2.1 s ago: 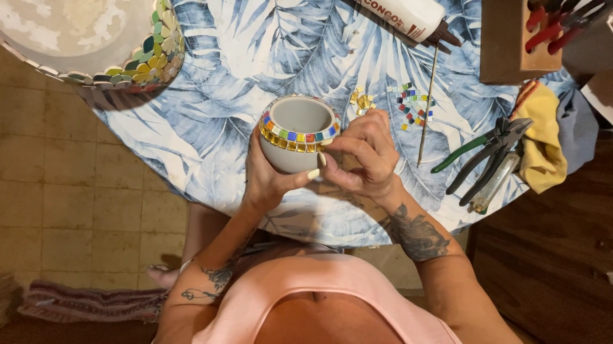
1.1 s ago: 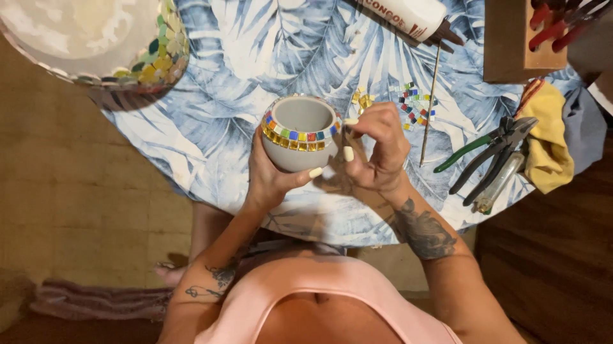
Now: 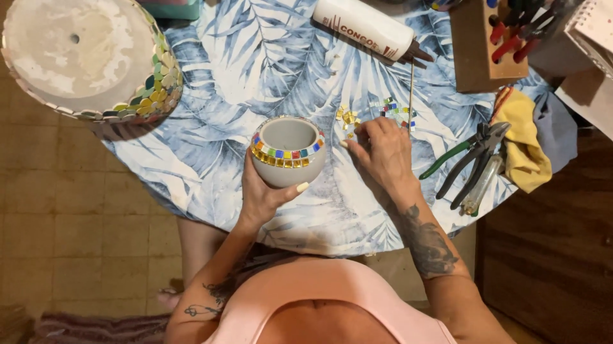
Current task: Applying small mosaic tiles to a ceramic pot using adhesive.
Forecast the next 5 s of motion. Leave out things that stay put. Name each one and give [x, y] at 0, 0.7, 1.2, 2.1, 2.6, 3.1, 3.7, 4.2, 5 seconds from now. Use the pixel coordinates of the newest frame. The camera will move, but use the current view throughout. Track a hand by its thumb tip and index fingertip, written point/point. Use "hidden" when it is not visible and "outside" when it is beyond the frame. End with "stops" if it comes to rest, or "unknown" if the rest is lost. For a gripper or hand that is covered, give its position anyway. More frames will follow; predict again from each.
small gray pot with mosaic rim: [288, 151] [282, 149] stops
small gold mosaic tile: hidden [349, 108] [313, 154] [301, 147] [297, 153] stops
left hand: [305, 189]/[263, 137] [305, 187]/[261, 131] [308, 183]/[265, 124] [298, 181]/[260, 129] stops
right hand: [349, 142]/[360, 134] [347, 105]/[358, 100] [313, 156]/[319, 152] [302, 154]/[309, 142] [301, 156]/[305, 157] [301, 153]/[305, 154] [300, 154]/[304, 153] [301, 154]/[304, 152] [308, 160]/[310, 160]

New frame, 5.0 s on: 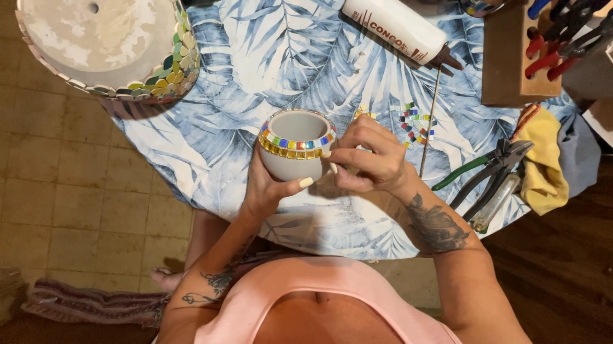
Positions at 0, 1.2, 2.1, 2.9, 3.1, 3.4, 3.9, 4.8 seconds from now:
right hand: [328, 162]/[330, 161] [333, 158]/[330, 160] [322, 164]/[315, 164] [326, 162]/[321, 164] [328, 160]/[323, 164] [327, 159]/[323, 165] [353, 135]/[349, 130] [331, 159]/[330, 163]

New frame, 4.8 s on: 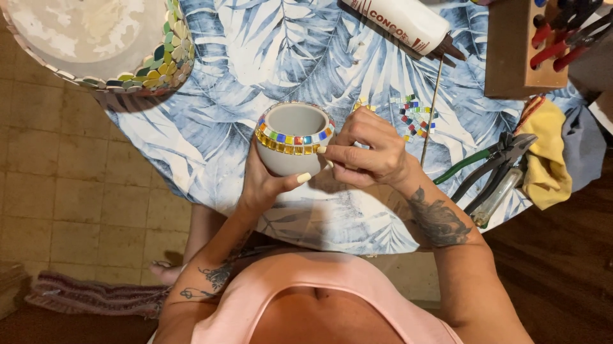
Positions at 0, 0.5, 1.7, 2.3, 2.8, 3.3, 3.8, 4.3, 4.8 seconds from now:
small gray pot with mosaic rim: [295, 139] [296, 124] [395, 104] [391, 105] [397, 108] [410, 120] [395, 100] [367, 101] [343, 117]
small gold mosaic tile: [316, 148] [324, 127] hidden hidden hidden hidden hidden hidden hidden
left hand: [314, 181]/[275, 114] [312, 166]/[270, 110] [369, 196]/[372, 155] [371, 199]/[386, 174] [372, 198]/[393, 178] [370, 201]/[394, 185] [364, 190]/[367, 148] [353, 182]/[319, 114] [347, 184]/[305, 107]
right hand: [327, 152]/[326, 156] [328, 169]/[338, 122] [445, 124]/[414, 91] [443, 134]/[419, 107] [450, 146]/[421, 120] [451, 134]/[413, 101] [442, 117]/[393, 86] [402, 118]/[386, 87] [351, 150]/[374, 101]

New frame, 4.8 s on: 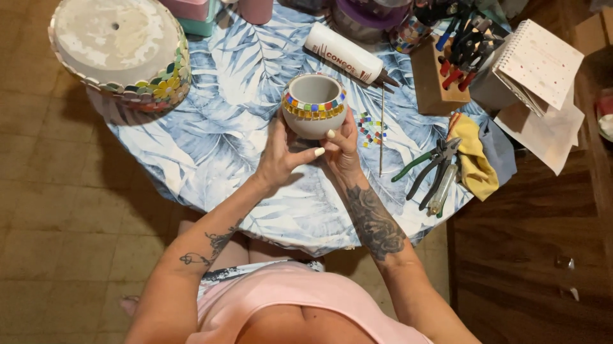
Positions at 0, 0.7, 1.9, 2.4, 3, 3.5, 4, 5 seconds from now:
small gray pot with mosaic rim: [314, 106] [310, 107] [296, 107] [272, 136] stops
white Congo glue bottle: [347, 54] [347, 54] [347, 54] [343, 53] [438, 70] [408, 130] [399, 132] [409, 134]
left hand: [322, 154]/[285, 104] [317, 156]/[274, 99] [312, 141]/[279, 103] [278, 162]/[249, 133] [282, 159]/[252, 129] [287, 165]/[246, 133] [285, 161]/[246, 129] [289, 160]/[253, 128]
right hand: [322, 129]/[336, 96] [321, 131]/[333, 111] [328, 139]/[335, 114] [354, 75]/[363, 34] [393, 99]/[415, 48] [356, 141]/[393, 91] [339, 143]/[379, 96] [349, 127]/[397, 88]

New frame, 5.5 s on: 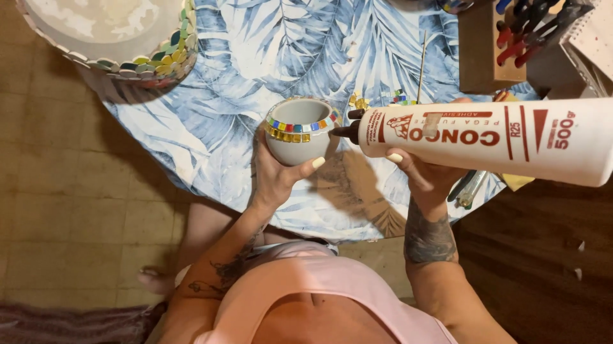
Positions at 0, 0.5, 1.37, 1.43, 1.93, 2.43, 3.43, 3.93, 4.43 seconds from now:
white Congo glue bottle: [476, 137] [484, 125] [490, 113] [485, 113] [462, 43] [438, 37] [404, 30] stops
small gold mosaic tile: hidden hidden hidden hidden hidden hidden hidden [362, 122] [364, 135]
left hand: [323, 164]/[279, 117] [318, 164]/[279, 116] [320, 162]/[290, 114] [320, 162]/[289, 114] [317, 159]/[291, 112] [317, 165]/[285, 120] [327, 170]/[281, 118] [326, 169]/[281, 115] [322, 171]/[275, 118]
right hand: [415, 139]/[491, 104] [419, 132]/[495, 105] [403, 130]/[468, 94] [402, 131]/[464, 95] [467, 48]/[452, 35] unknown

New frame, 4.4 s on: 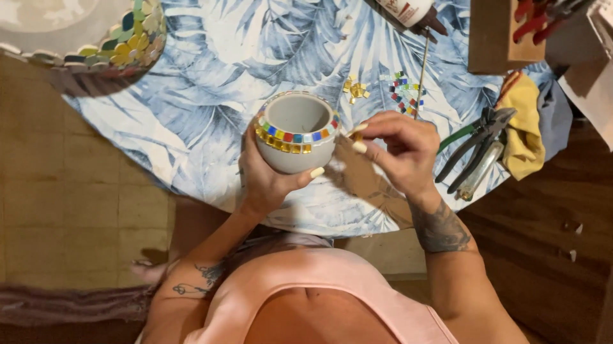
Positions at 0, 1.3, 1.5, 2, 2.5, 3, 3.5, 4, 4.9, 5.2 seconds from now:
small gold mosaic tile: [357, 137] [315, 149] stops
right hand: [353, 143]/[361, 129] [319, 154]/[325, 147] [318, 152]/[324, 147] [317, 150]/[323, 146] [316, 150]/[324, 146] [316, 150]/[321, 146] [317, 149]/[323, 146] [328, 163]/[322, 156] [328, 162]/[324, 158] [334, 159]/[327, 154]

